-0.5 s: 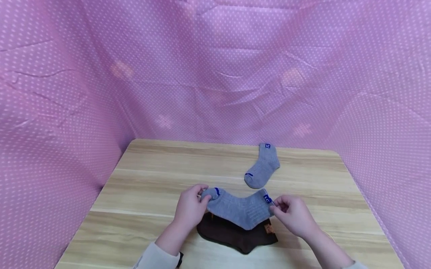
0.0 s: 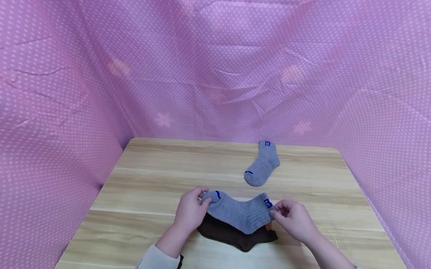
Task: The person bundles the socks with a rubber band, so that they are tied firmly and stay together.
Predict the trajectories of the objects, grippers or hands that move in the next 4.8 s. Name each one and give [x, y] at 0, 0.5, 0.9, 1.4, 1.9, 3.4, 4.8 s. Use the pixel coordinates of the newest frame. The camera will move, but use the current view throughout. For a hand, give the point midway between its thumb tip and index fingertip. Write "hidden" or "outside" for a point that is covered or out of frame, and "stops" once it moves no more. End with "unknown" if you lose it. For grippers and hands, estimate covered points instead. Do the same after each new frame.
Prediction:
gray sock with blue logo: [239, 214] [238, 216] [239, 221] [241, 226] stops
left hand: [207, 194] [206, 195] [207, 199] [208, 203] [207, 204] [219, 214] [213, 221]
right hand: [269, 212] [266, 214] [268, 220] [269, 224] [268, 225] [268, 212] [262, 215]

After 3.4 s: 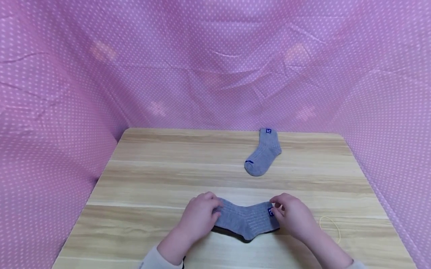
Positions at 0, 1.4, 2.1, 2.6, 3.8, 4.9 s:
gray sock with blue logo: [265, 153] [265, 153] [265, 153] [264, 153] [262, 155] [259, 161]
left hand: [218, 209] [212, 216] [207, 204] [198, 197] [198, 197] [202, 196]
right hand: [269, 206] [263, 208] [261, 180] [257, 175] [248, 182] [239, 189]

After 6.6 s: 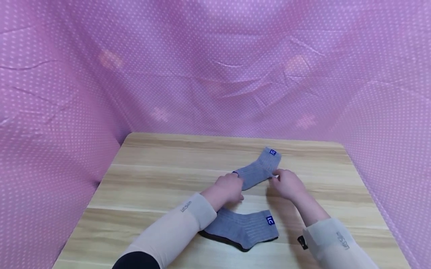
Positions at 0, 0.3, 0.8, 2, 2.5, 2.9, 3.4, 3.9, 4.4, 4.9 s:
gray sock with blue logo: [257, 172] [257, 172] [255, 175] [249, 176] [248, 178] [248, 179] [248, 179] [248, 179] [249, 177] [249, 174]
left hand: [239, 190] [235, 194] [230, 196] [223, 173] [222, 175] [223, 175] [223, 176] [221, 177] [224, 175] [226, 167]
right hand: [270, 174] [271, 177] [272, 177] [271, 156] [264, 157] [264, 157] [266, 157] [265, 160] [266, 158] [266, 155]

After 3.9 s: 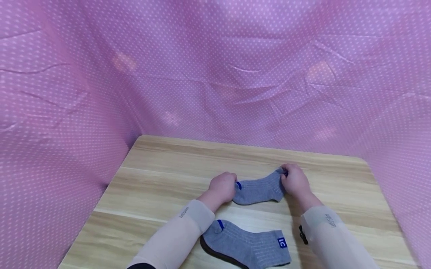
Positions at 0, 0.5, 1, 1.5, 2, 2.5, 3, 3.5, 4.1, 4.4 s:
gray sock with blue logo: [259, 190] [260, 189] [261, 186] [262, 186] [261, 188] [260, 189] [261, 192] [261, 198] [259, 209] [259, 213]
left hand: [230, 186] [234, 185] [236, 176] [233, 173] [230, 172] [226, 172] [226, 172] [225, 176] [221, 185] [221, 187]
right hand: [279, 170] [280, 169] [280, 166] [283, 167] [284, 171] [284, 174] [287, 178] [289, 182] [287, 192] [287, 197]

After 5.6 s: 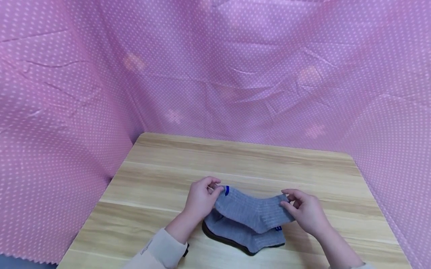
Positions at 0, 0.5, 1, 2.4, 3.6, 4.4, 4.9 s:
gray sock with blue logo: [254, 212] [253, 220] [250, 224] [248, 232] [249, 229] [246, 229] [242, 225]
left hand: [219, 184] [219, 191] [217, 194] [215, 202] [242, 219] [236, 246] [231, 238]
right hand: [279, 197] [276, 204] [274, 209] [271, 216] [276, 213] [274, 226] [268, 226]

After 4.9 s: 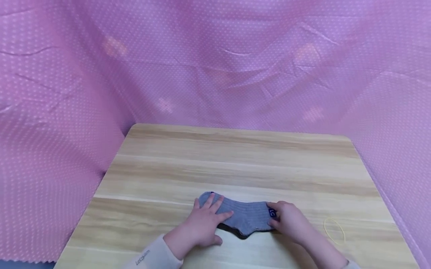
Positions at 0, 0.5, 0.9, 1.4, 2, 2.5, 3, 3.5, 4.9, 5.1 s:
gray sock with blue logo: [238, 214] [235, 213] [233, 210] [234, 211] [232, 203] [231, 200] [231, 200] [231, 201] [228, 196] [228, 196]
dark brown socks: [233, 232] [199, 215] [209, 220] [211, 221] [212, 209] [211, 206] [211, 206] [211, 207] [208, 204] [207, 204]
yellow rubber band: [334, 232] [334, 232] [334, 232] [336, 231] [333, 229] [328, 211] [327, 204] [322, 207] [284, 204] [276, 207]
left hand: [227, 228] [251, 214] [262, 225] [259, 219] [256, 216] [253, 214] [253, 215] [252, 215] [252, 205] [252, 205]
right hand: [264, 214] [305, 201] [331, 216] [332, 221] [330, 221] [323, 208] [329, 199] [312, 196] [274, 204] [268, 207]

